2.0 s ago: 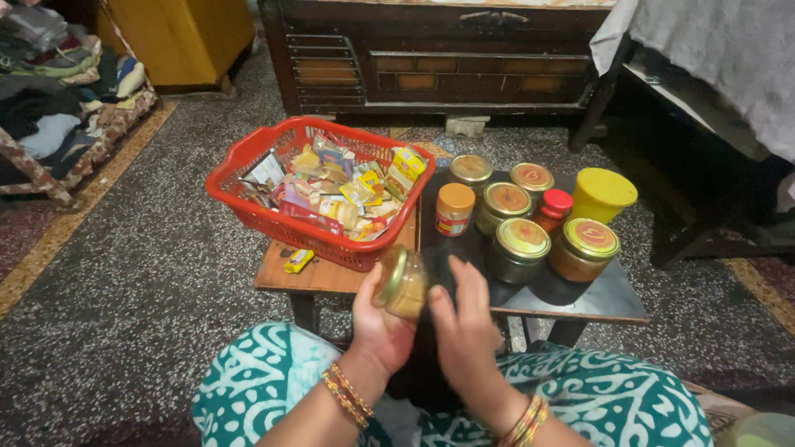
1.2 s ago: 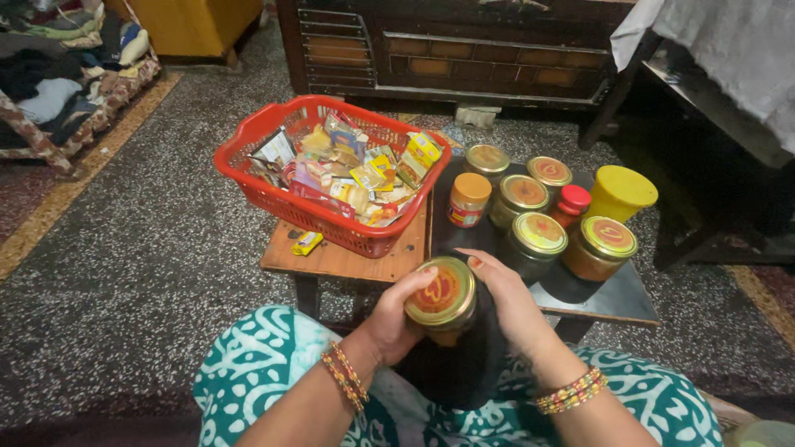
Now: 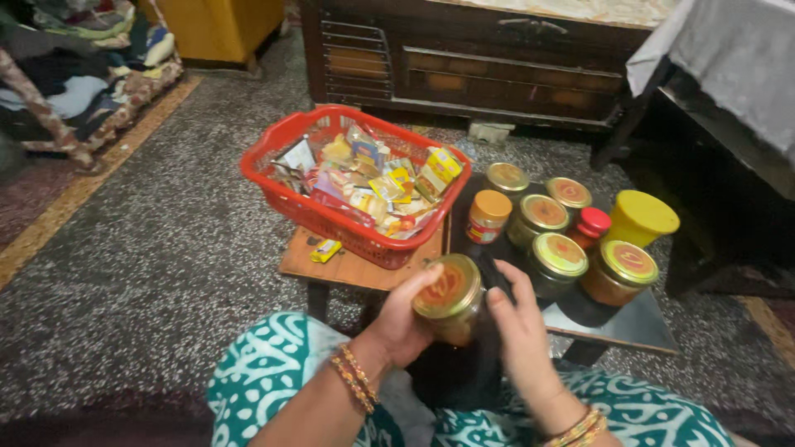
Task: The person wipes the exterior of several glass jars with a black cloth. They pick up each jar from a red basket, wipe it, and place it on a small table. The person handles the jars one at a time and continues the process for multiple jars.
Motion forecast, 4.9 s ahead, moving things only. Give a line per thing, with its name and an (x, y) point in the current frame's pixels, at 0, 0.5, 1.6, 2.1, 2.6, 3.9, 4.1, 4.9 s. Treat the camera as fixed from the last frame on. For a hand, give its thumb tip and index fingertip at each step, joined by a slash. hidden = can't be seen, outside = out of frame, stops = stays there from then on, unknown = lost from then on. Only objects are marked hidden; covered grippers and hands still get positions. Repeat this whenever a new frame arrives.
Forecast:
gold-lidded glass jar of tan powder: (451, 302) (452, 286) (443, 275) (452, 283) (490, 317) (496, 275) (499, 262) (469, 274)
black cloth: (462, 360) (459, 357) (465, 337) (480, 302) (490, 380) (485, 355) (488, 346) (462, 237)
left hand: (431, 266)/(462, 271) (415, 257)/(460, 262) (457, 291)/(424, 253) (469, 301)/(456, 269) (496, 341)/(476, 275) (511, 314)/(484, 229) (492, 233)/(495, 210) (448, 237)/(466, 228)
right hand: (491, 291)/(493, 262) (501, 284)/(460, 282) (463, 308)/(471, 299) (473, 315)/(490, 267) (520, 270)/(493, 274) (536, 262)/(487, 265) (550, 249)/(501, 249) (447, 277)/(467, 236)

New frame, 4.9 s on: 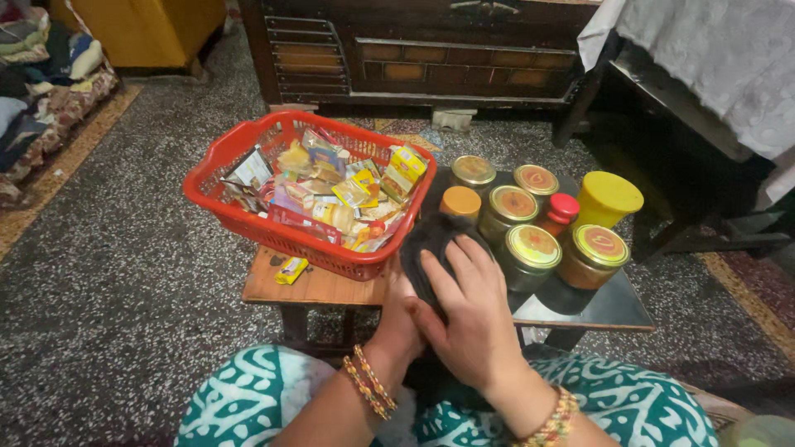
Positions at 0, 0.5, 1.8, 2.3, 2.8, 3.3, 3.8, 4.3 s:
gold-lidded glass jar of tan powder: (443, 290) (426, 300) (441, 297) (447, 274) (443, 292) (439, 311) (450, 293) (431, 292)
black cloth: (431, 255) (443, 339) (453, 365) (456, 351) (440, 267) (454, 373) (460, 363) (451, 351)
left hand: (417, 252)/(436, 238) (416, 259)/(419, 247) (417, 260)/(450, 261) (395, 246)/(451, 246) (401, 258)/(443, 254) (399, 249)/(461, 276) (406, 251)/(462, 262) (407, 268)/(437, 265)
right hand: (420, 300)/(436, 254) (431, 238)/(442, 229) (487, 257)/(462, 249) (498, 258)/(479, 250) (430, 307)/(435, 263) (483, 256)/(453, 246) (489, 264)/(472, 255) (458, 291)/(474, 263)

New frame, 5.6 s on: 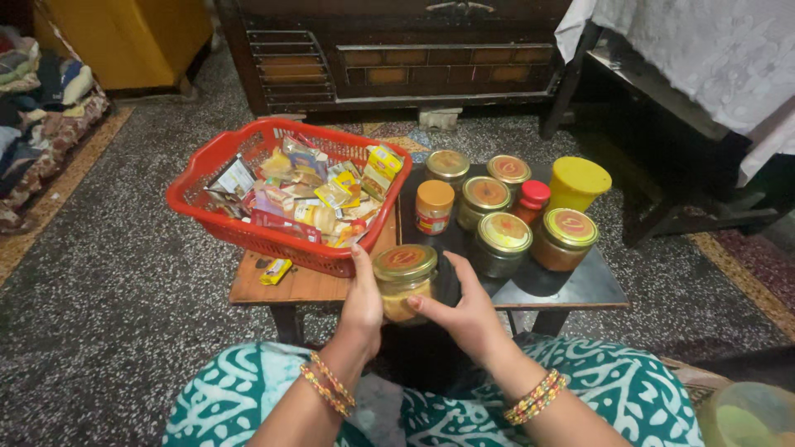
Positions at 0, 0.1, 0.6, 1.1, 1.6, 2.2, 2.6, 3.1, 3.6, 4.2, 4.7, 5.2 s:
gold-lidded glass jar of tan powder: (405, 283) (409, 277) (412, 287) (409, 290) (407, 289) (400, 276) (425, 311) (413, 308) (389, 283) (414, 286) (422, 297) (417, 284)
black cloth: (429, 338) (428, 336) (428, 345) (429, 348) (426, 349) (418, 279) (443, 356) (431, 365) (420, 288) (421, 354) (425, 366) (431, 350)
left hand: (354, 245)/(399, 255) (368, 244)/(394, 245) (401, 261)/(412, 259) (397, 263)/(411, 260) (390, 261)/(408, 258) (391, 267)/(409, 260) (409, 288)/(424, 279) (384, 278)/(418, 280) (360, 267)/(391, 260) (376, 263)/(401, 257) (385, 268)/(414, 262) (390, 271)/(400, 259)
right hand: (413, 301)/(433, 254) (417, 293)/(435, 251) (446, 285)/(436, 256) (445, 287)/(435, 261) (443, 286)/(440, 260) (412, 314)/(416, 274) (459, 272)/(436, 260) (455, 272)/(428, 269) (404, 321)/(426, 282) (451, 280)/(423, 279) (459, 297)/(425, 298) (455, 281)/(422, 286)

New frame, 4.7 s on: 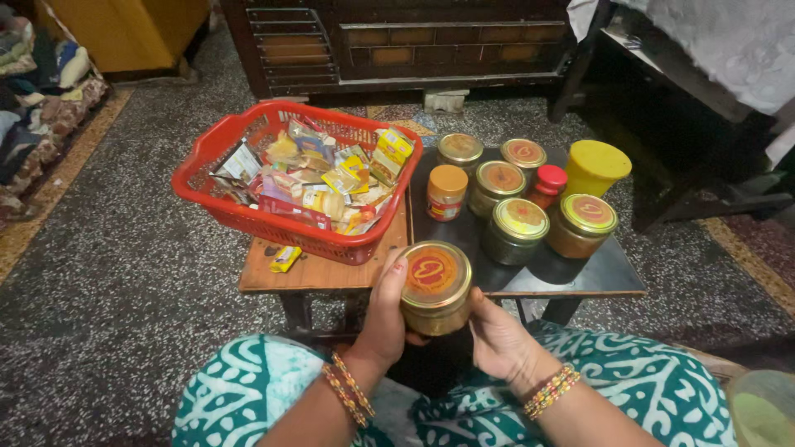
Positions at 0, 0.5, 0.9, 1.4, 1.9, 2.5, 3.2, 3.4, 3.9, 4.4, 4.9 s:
gold-lidded glass jar of tan powder: (435, 288) (430, 275) (430, 274) (416, 267) (424, 322) (392, 281) (423, 297) (416, 287) (420, 281) (400, 275) (424, 290)
black cloth: (437, 358) (444, 342) (456, 338) (477, 309) (419, 274) (415, 244) (443, 346) (434, 348) (428, 341) (436, 256) (440, 350)
left hand: (398, 259)/(427, 252) (402, 261)/(411, 248) (416, 266)/(425, 255) (410, 257)/(408, 240) (429, 290)/(404, 237) (376, 251)/(393, 241) (399, 255)/(436, 268) (359, 237)/(430, 258) (391, 242)/(429, 259) (381, 255)/(407, 253) (405, 259)/(430, 258)
right hand: (472, 288)/(435, 288) (469, 271)/(434, 277) (467, 265)/(450, 271) (479, 253)/(482, 231) (404, 292)/(410, 264) (401, 266)/(413, 228) (447, 241)/(418, 255) (449, 240)/(423, 247) (453, 248)/(438, 244) (421, 283)/(432, 247) (459, 242)/(428, 253)

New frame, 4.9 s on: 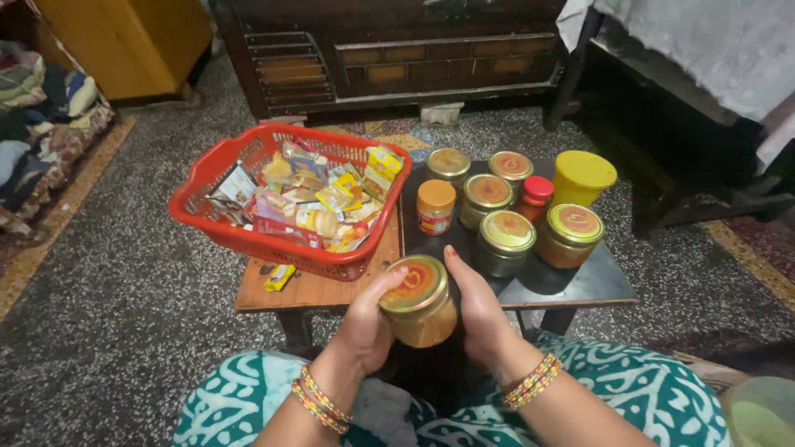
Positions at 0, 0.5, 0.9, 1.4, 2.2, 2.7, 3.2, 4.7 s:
gold-lidded glass jar of tan powder: (419, 302) (441, 270) (475, 262) (500, 248) (437, 242) (442, 271) (447, 302) (437, 286)
black cloth: (437, 360) (459, 340) (467, 348) (495, 331) (495, 311) (422, 256) (458, 362) (434, 371)
left hand: (398, 272)/(424, 270) (413, 253)/(420, 243) (452, 239)/(463, 231) (483, 251)/(465, 230) (462, 260)/(422, 215) (485, 317)/(475, 262) (460, 326)/(445, 261) (450, 311)/(412, 245)
right hand: (452, 254)/(423, 265) (496, 247)/(453, 243) (527, 245)/(470, 237) (550, 233)/(503, 225) (520, 237)/(506, 238) (417, 293)/(424, 243) (426, 263)/(422, 249) (469, 262)/(435, 261)

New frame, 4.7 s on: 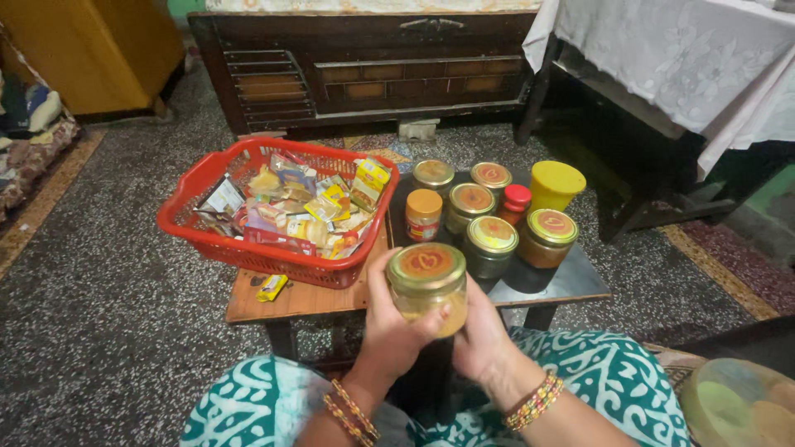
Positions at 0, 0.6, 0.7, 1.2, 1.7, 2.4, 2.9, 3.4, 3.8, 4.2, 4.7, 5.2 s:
gold-lidded glass jar of tan powder: (429, 289) (443, 290) (438, 289) (428, 289) (439, 306) (391, 277) (422, 287) (418, 280) (392, 264) (433, 247) (441, 240) (439, 241)
black cloth: (429, 372) (441, 376) (444, 374) (454, 249) (454, 367) (425, 270) (440, 350) (441, 355) (464, 314) (490, 300) (493, 295) (487, 304)
left hand: (444, 311)/(404, 250) (463, 318)/(419, 257) (462, 314)/(412, 255) (444, 317)/(418, 265) (460, 334)/(422, 270) (407, 281)/(404, 268) (421, 289)/(416, 265) (445, 307)/(389, 257) (418, 281)/(371, 248) (453, 266)/(407, 231) (463, 258)/(419, 225) (390, 243)/(379, 219)
right hand: (457, 266)/(424, 266) (460, 270)/(421, 292) (461, 269)/(426, 288) (441, 280)/(455, 250) (421, 265)/(427, 253) (416, 309)/(419, 291) (471, 270)/(436, 270) (457, 274)/(412, 295) (470, 269)/(458, 286) (500, 256)/(482, 270) (512, 256)/(483, 259) (504, 258)/(485, 262)

